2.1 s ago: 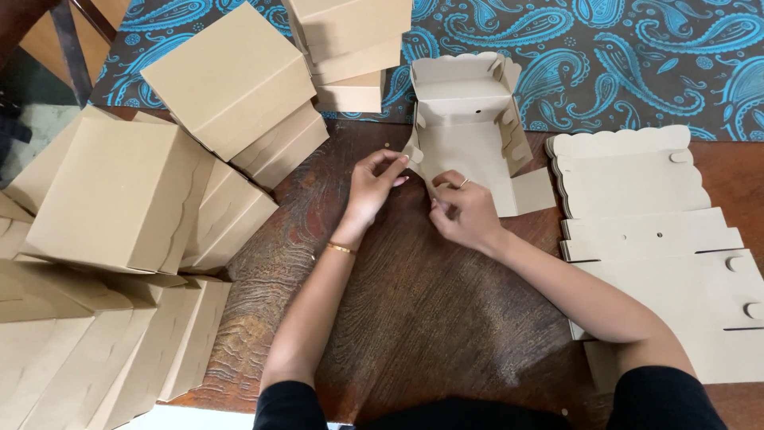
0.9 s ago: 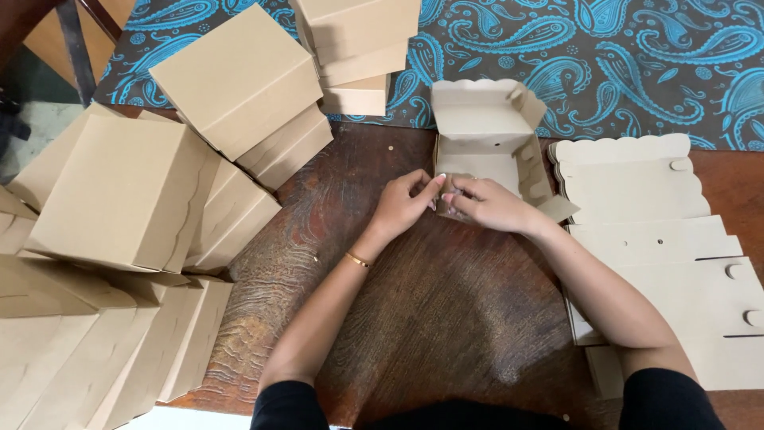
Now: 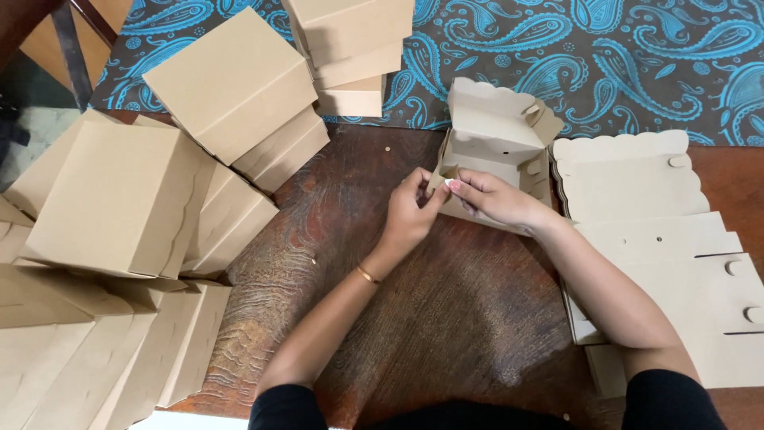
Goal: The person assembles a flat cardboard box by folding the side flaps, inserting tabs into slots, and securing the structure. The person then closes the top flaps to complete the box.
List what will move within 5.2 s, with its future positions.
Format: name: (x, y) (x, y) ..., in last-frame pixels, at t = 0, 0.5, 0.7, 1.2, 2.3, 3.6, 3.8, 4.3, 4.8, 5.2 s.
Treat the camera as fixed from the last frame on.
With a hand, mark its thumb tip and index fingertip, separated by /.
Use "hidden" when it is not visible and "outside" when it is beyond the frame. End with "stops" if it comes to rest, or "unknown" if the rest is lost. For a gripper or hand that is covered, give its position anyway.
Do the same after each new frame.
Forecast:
brown cardboard box with scalloped lid: (497, 150) (491, 150) (490, 151) (495, 150) (501, 155) (469, 165) (458, 163) (419, 171) (412, 180) (415, 172)
left hand: (446, 187)/(434, 191) (445, 178)/(428, 185) (439, 175)/(429, 189) (443, 177)/(428, 187) (453, 194)/(432, 196) (418, 205)/(404, 221) (408, 201)/(396, 216) (488, 236)/(454, 223) (488, 254)/(472, 245) (495, 262)/(471, 240)
right hand: (451, 180)/(462, 200) (452, 171)/(456, 194) (449, 170)/(454, 192) (459, 171)/(449, 175) (454, 193)/(449, 191) (461, 186)/(457, 170) (498, 157)/(504, 141) (464, 190)/(465, 198) (460, 187)/(453, 192) (462, 178)/(467, 204)

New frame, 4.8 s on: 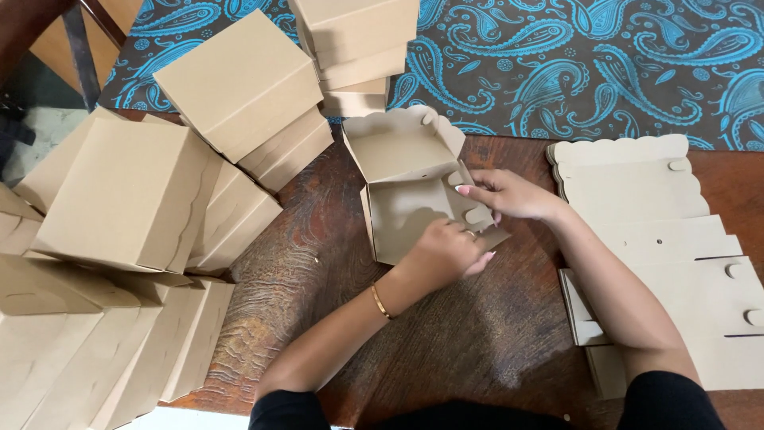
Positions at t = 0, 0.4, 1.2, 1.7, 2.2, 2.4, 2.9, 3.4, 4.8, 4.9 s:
brown cardboard box with scalloped lid: (415, 183) (419, 175) (411, 183) (419, 175) (415, 181) (413, 175) (415, 166) (416, 168) (411, 159) (410, 157)
left hand: (491, 257)/(475, 248) (498, 264)/(474, 243) (498, 246)/(485, 246) (476, 220)/(472, 223) (485, 250)/(468, 233) (478, 243)/(454, 233) (473, 218)/(467, 217) (456, 223)/(454, 200) (448, 209)/(446, 167) (447, 212)/(450, 166)
right hand: (463, 189)/(456, 194) (465, 181)/(470, 207) (459, 184)/(478, 220) (471, 175)/(484, 209) (465, 211)/(472, 225) (450, 212)/(455, 224) (464, 189)/(469, 203) (460, 193)/(462, 212) (466, 180)/(464, 195) (466, 177)/(463, 192)

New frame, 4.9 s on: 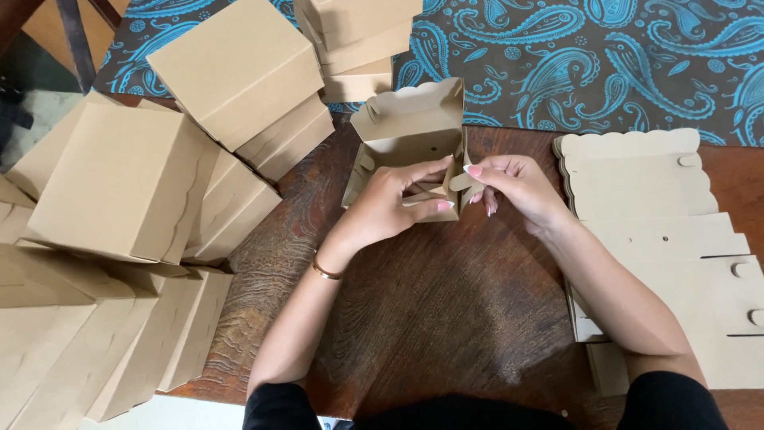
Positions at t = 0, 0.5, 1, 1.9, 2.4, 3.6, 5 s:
brown cardboard box with scalloped lid: (412, 147) (418, 148) (420, 149) (386, 161) (387, 161) (431, 126) (425, 124)
left hand: (449, 204)/(452, 157) (456, 197)/(464, 162) (461, 191)/(464, 164) (437, 214)/(418, 213) (459, 206)/(443, 207) (480, 208)/(477, 162) (482, 198)/(474, 161)
right hand: (470, 169)/(466, 184) (477, 165)/(480, 183) (491, 164)/(482, 179) (443, 189)/(443, 202) (449, 179)/(449, 195) (492, 162)/(500, 187) (494, 158)/(499, 180)

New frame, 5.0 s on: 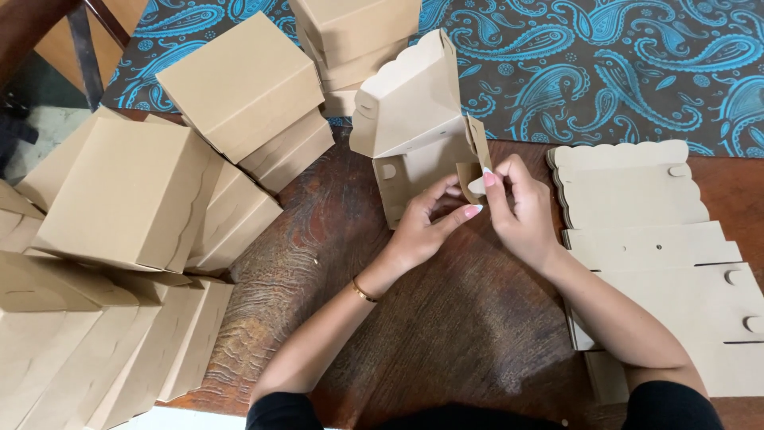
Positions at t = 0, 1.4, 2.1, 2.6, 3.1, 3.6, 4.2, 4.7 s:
brown cardboard box with scalloped lid: (421, 137) (427, 193) (428, 189) (425, 192) (423, 192) (424, 193) (422, 187) (427, 170)
left hand: (478, 208)/(469, 172) (486, 218)/(493, 205) (475, 210)/(477, 202) (474, 209)/(475, 203) (472, 211)/(475, 204) (474, 211)/(475, 202) (469, 203)/(468, 189) (457, 193)/(460, 179)
right hand: (489, 169)/(494, 190) (490, 197)/(496, 204) (489, 204)/(495, 206) (483, 203)/(491, 197) (481, 196)/(486, 189) (481, 199)/(487, 188) (472, 197)/(474, 181) (463, 189)/(485, 147)

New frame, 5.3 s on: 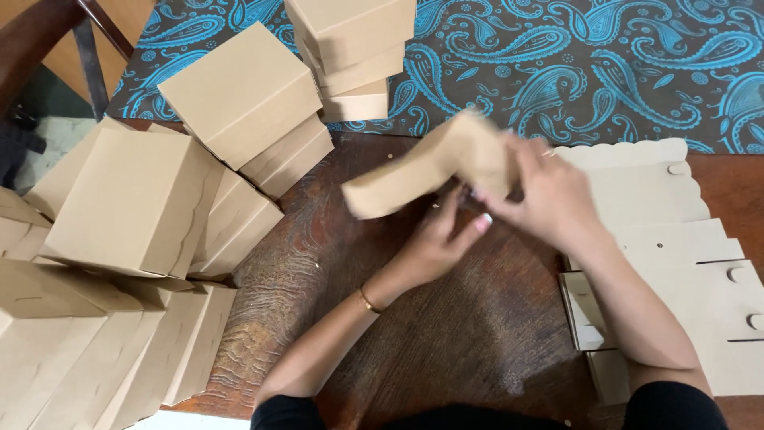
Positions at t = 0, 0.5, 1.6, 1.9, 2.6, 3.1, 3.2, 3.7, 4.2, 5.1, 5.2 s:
brown cardboard box with scalloped lid: (442, 164) (479, 123) (449, 175) (448, 184) (447, 165) (446, 156) (448, 155) (446, 164) (447, 164) (440, 166) (440, 166)
left hand: (490, 222)/(474, 185) (443, 210)/(442, 166) (403, 161)/(396, 154) (389, 153)/(404, 162) (384, 158)/(390, 140) (386, 171)/(388, 141) (388, 169)/(389, 140) (387, 161)/(382, 134) (397, 199)/(391, 139) (408, 167)/(388, 147) (409, 168)/(388, 147)
right hand: (485, 197)/(509, 142) (543, 128)/(530, 147) (505, 139)/(488, 170) (507, 143)/(491, 160) (501, 154)/(492, 143) (495, 170)/(490, 128) (492, 176)/(495, 119) (488, 166)/(483, 130) (496, 151)/(480, 134) (473, 175)/(472, 134) (475, 174)/(472, 135)

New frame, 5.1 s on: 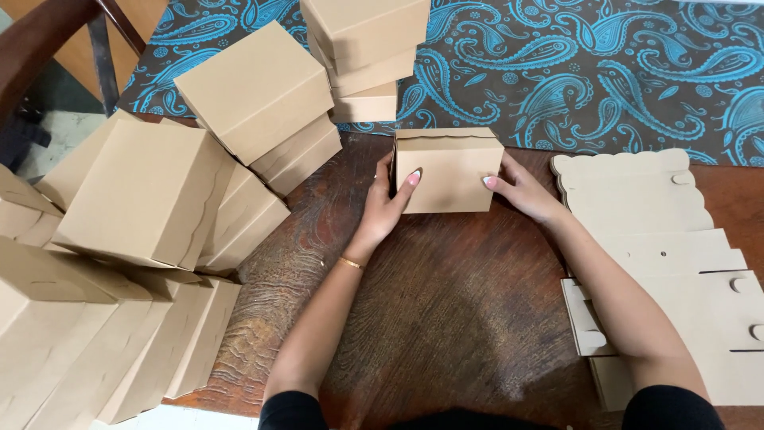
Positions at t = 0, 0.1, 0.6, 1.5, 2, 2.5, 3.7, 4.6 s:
right hand: (480, 181)/(480, 142) (482, 181)/(480, 142) (481, 177)/(478, 140) (480, 189)/(475, 152) (479, 189)/(474, 157) (479, 189)/(474, 156) (480, 189)/(476, 150) (481, 185)/(476, 147)

